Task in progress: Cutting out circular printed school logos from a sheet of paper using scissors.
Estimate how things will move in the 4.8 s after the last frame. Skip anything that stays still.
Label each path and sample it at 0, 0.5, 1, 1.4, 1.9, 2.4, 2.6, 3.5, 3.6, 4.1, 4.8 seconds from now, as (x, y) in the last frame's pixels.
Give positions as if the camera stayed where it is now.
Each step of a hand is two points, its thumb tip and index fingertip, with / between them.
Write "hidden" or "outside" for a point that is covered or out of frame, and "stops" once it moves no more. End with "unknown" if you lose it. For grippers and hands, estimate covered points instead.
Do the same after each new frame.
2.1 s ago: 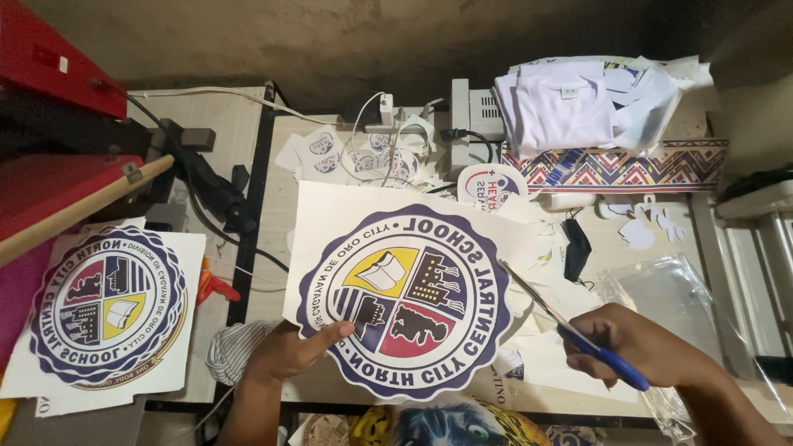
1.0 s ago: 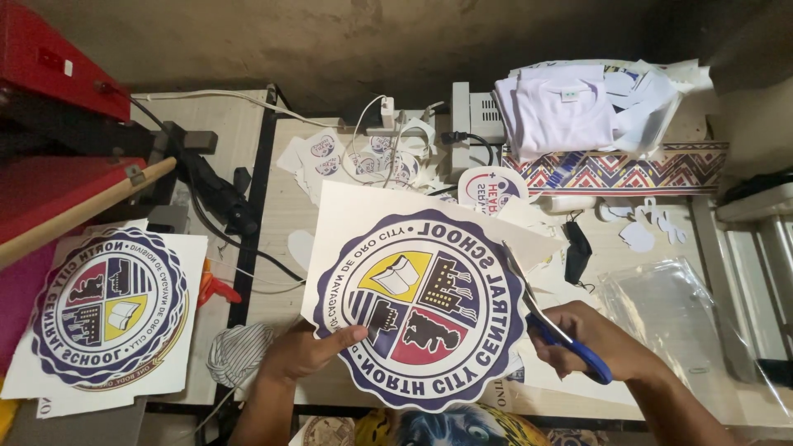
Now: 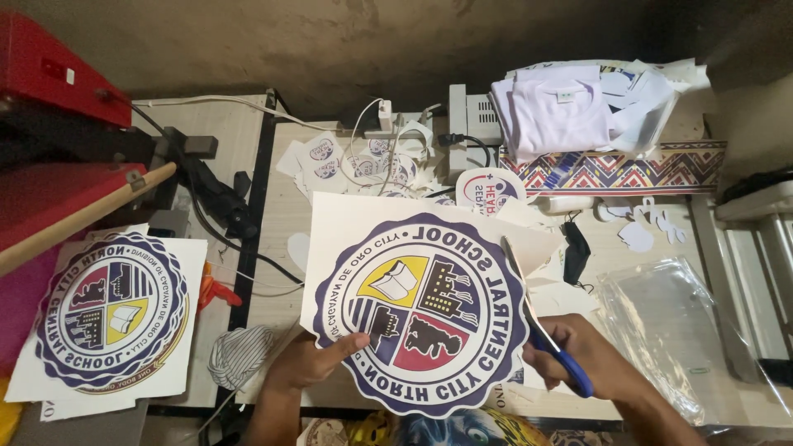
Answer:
blue-handled scissors: (538, 326) (563, 325) (554, 318) (516, 319) (511, 323) (509, 320) (514, 320) (510, 325) (512, 324) (518, 322) (515, 316)
round school logo cutout: (419, 311) (409, 312) (399, 263) (392, 250) (406, 266) (406, 270) (403, 269) (405, 276) (408, 278) stops
left hand: (363, 336)/(372, 317) (351, 333)/(359, 321) (276, 322)/(340, 277) (371, 313)/(369, 277) (378, 312)/(386, 298) (373, 314)/(380, 300) (370, 312)/(376, 301) (381, 323)/(392, 314) (385, 325)/(396, 315) (392, 331)/(404, 321) (382, 331)/(390, 315)
right hand: (524, 351)/(521, 357) (556, 356)/(576, 362) (542, 352)/(558, 360) (502, 348)/(511, 354) (495, 354)/(498, 350) (494, 350)/(495, 348) (511, 358)/(511, 354) (495, 354)/(500, 359) (488, 348)/(492, 355) (492, 345)/(485, 341) (495, 340)/(494, 344)

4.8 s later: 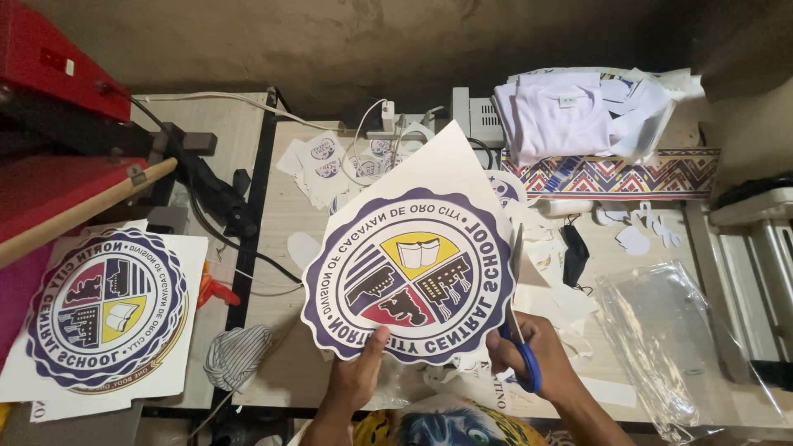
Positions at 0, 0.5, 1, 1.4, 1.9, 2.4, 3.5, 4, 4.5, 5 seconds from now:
blue-handled scissors: (513, 317) (520, 320) (540, 326) (532, 323) (528, 320) (530, 325) (552, 324) (553, 325) (538, 321) (534, 323)
round school logo cutout: (410, 281) (399, 272) (395, 271) (409, 284) (413, 287) (421, 293) (401, 288) (403, 289) (416, 301) (419, 307)
left hand: (381, 330)/(388, 315) (362, 316)/(366, 298) (351, 313)/(357, 289) (359, 318)/(365, 297) (366, 323)/(372, 302) (381, 336)/(386, 314) (349, 320)/(358, 303) (349, 319)/(361, 298) (360, 327)/(370, 305) (366, 334)/(376, 313)
right hand: (493, 341)/(491, 345) (505, 347)/(512, 354) (530, 359)/(545, 366) (522, 364)/(531, 365) (513, 348)/(517, 350) (503, 343)/(493, 342) (543, 355)/(564, 360) (546, 358)/(559, 361) (530, 361)/(538, 352) (520, 352)/(511, 351)

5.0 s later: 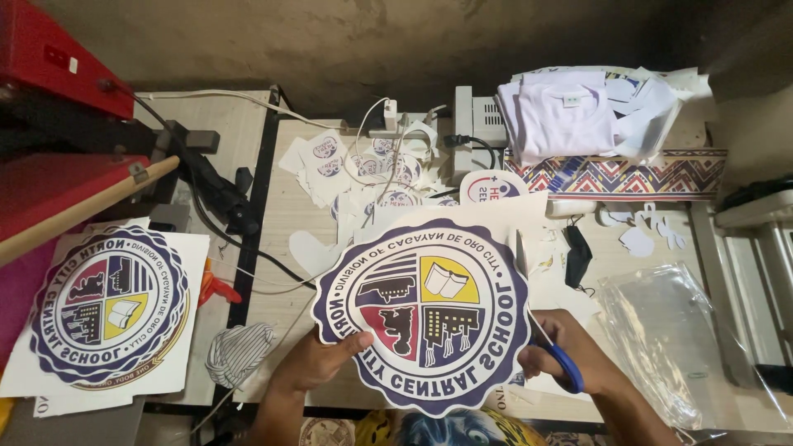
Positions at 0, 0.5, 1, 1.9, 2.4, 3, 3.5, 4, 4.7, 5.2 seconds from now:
blue-handled scissors: (535, 323) (530, 323) (553, 327) (555, 331) (539, 325) (538, 326) (546, 321) (565, 319) (552, 314) (545, 311)
round school logo cutout: (420, 306) (418, 307) (407, 301) (411, 309) (421, 316) (428, 319) (411, 321) (402, 327) (414, 330) (418, 330)
left hand: (366, 333)/(377, 311) (362, 334)/(375, 314) (342, 312)/(358, 301) (345, 311)/(357, 302) (356, 318)/(367, 306) (362, 325)/(373, 308) (344, 320)/(357, 304) (332, 318)/(347, 300) (350, 317)/(368, 306) (353, 318)/(370, 306)
right hand: (521, 352)/(513, 351) (518, 352)/(507, 350) (545, 357)/(562, 361) (552, 380)/(563, 373) (527, 359)/(517, 349) (510, 353)/(502, 340) (539, 353)/(553, 357) (586, 367)/(592, 353) (559, 367)/(569, 347) (551, 354)/(564, 344)

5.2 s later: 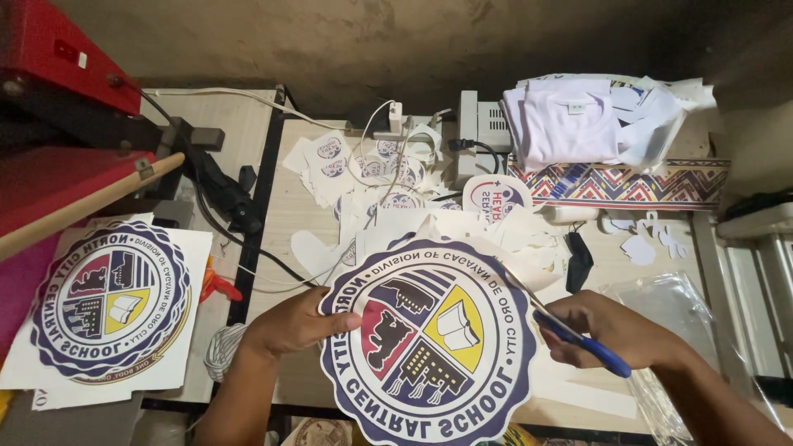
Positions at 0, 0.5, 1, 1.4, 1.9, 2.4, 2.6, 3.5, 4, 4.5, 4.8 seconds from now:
blue-handled scissors: (549, 317) (549, 334) (548, 333) (566, 325) (569, 325) (522, 320) (529, 321) (533, 325) (538, 325) (532, 329) (535, 333)
round school logo cutout: (421, 333) (430, 331) (423, 338) (414, 343) (406, 338) (426, 268) (429, 271) (419, 285) (422, 290) (427, 294) (432, 296)
left hand: (357, 319)/(374, 308) (363, 323)/(379, 310) (356, 324)/(374, 312) (350, 322)/(367, 315) (293, 296)/(355, 288) (378, 318)/(396, 287) (378, 303)/(391, 294) (351, 300)/(370, 295) (357, 302)/(375, 294) (364, 314)/(382, 302) (369, 318)/(386, 305)
right hand: (554, 361)/(568, 351) (528, 363)/(523, 356) (542, 368)/(542, 358) (580, 368)/(588, 360) (583, 369)/(594, 363) (509, 347)/(516, 354) (513, 349)/(523, 355) (523, 361)/(530, 357) (535, 365)/(540, 361) (517, 355)/(512, 360) (509, 351)/(504, 349)

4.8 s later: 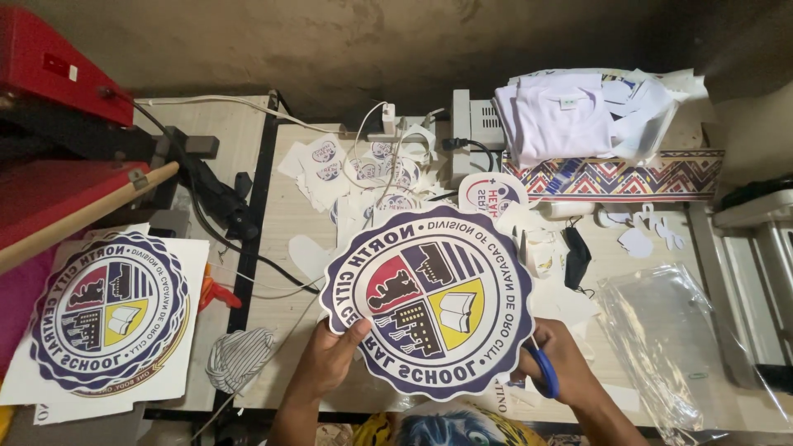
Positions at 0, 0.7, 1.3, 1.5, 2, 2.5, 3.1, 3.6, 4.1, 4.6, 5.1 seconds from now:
blue-handled scissors: (530, 328) (539, 324) (554, 323) (560, 312) (510, 280) (495, 275) (484, 284) (506, 300) (495, 302) (490, 307) (494, 308)
round school logo cutout: (426, 296) (408, 296) (401, 296) (404, 284) (428, 325) (406, 282) (96, 294) (103, 295) stops
white sheet with school logo: hidden hidden hidden hidden (389, 271) (389, 271) (389, 271) (389, 271) (402, 272) (408, 273) (415, 268)
left hand: (363, 321)/(380, 307) (340, 312)/(359, 303) (335, 310)/(354, 302) (348, 309)/(364, 303) (373, 314)/(382, 315) (359, 315)/(362, 310) (87, 339)/(61, 341) (142, 291)/(116, 276) (372, 254)/(353, 247) (376, 256)/(357, 249) (383, 251)/(376, 249)
right hand: (505, 347)/(500, 346) (528, 353)/(538, 362) (550, 358)/(573, 368) (547, 357)/(539, 347) (485, 310)/(489, 312) (464, 304)/(466, 307) (466, 303)/(470, 305) (485, 315)/(484, 324) (474, 326)/(474, 330) (472, 334)/(470, 337) (475, 334)/(473, 337)

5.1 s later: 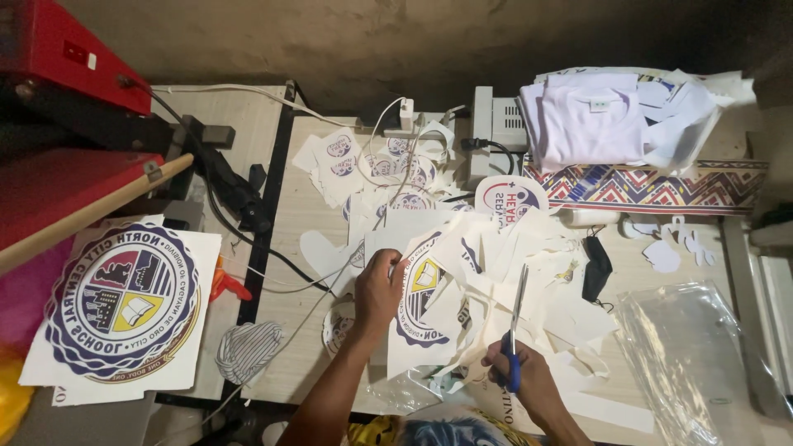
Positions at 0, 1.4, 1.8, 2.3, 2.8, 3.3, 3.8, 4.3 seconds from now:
blue-handled scissors: (514, 328) (574, 256) (571, 265) (545, 296) (498, 340) (504, 335) (512, 339) (520, 343)
white sheet with school logo: (435, 286) (432, 296) (441, 322) (376, 257) (385, 273) (382, 279) (396, 291) (398, 292)
left hand: (402, 261)/(394, 259) (278, 372)/(351, 321) (370, 346)/(396, 327) (357, 316)/(365, 310) (367, 337)/(372, 320) (368, 343)/(370, 322) (379, 352)/(381, 327) (390, 358)/(387, 331)
right hand: (493, 354)/(490, 356) (531, 298)/(538, 281) (543, 309)/(533, 280) (517, 339)/(519, 320) (476, 386)/(479, 376) (492, 385)/(495, 384) (491, 383)/(493, 373) (491, 375)/(484, 363)

